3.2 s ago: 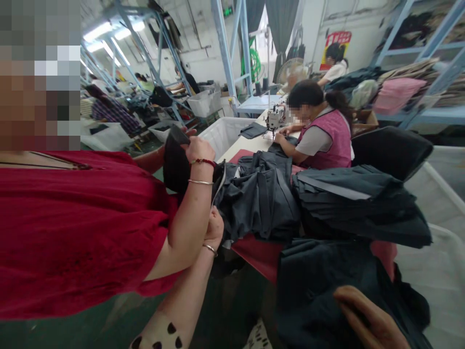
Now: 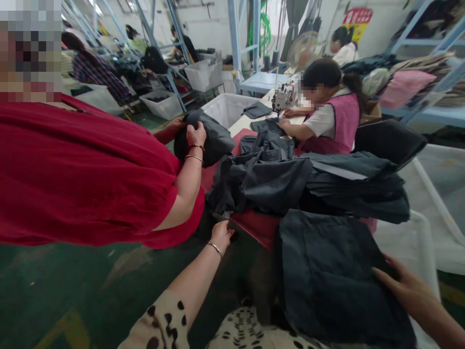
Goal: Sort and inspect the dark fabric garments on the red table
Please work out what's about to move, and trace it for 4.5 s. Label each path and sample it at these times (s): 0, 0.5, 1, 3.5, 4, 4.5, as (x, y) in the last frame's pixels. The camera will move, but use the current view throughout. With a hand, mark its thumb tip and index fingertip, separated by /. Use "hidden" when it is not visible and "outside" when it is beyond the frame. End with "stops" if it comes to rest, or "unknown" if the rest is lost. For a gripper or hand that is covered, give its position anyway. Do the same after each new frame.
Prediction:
dark grey garment: (338, 276) (321, 270) (321, 270) hidden hidden hidden
dark grey garment: (258, 187) (256, 184) (255, 186) (317, 309) (327, 277) (333, 257)
dark grey garment: hidden hidden hidden (266, 181) (260, 180) (256, 179)
left hand: (230, 218)/(231, 219) (226, 206)/(225, 207) (228, 220)/(224, 218) unknown
right hand: (376, 265)/(374, 253) (335, 249)/(328, 237) (239, 227)/(237, 212) (332, 271)/(329, 279) unknown

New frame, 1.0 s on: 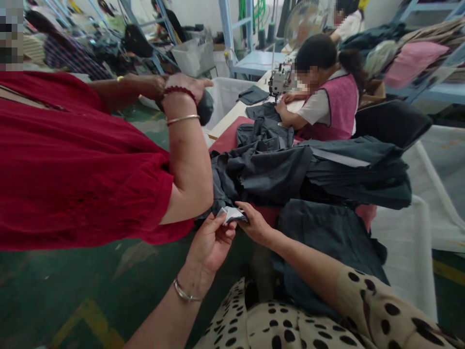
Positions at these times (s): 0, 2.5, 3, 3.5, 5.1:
dark grey garment: (254, 179) (319, 300) (328, 266) (334, 246) (334, 246)
dark grey garment: hidden (265, 173) (259, 172) (255, 171) (263, 275)
right hand: (240, 219)/(237, 204) (334, 262)/(330, 269) unknown

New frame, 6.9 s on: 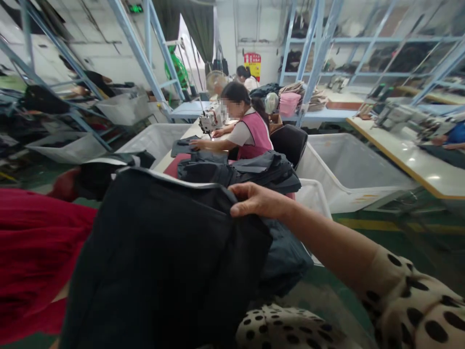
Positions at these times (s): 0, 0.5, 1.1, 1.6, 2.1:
dark grey garment: (167, 262) (235, 249) (265, 244) (270, 249) (267, 248)
right hand: (231, 212)/(226, 208) (274, 228)/(280, 229) (288, 249)/(287, 233) (295, 235)/(293, 234) (291, 227)/(288, 233)

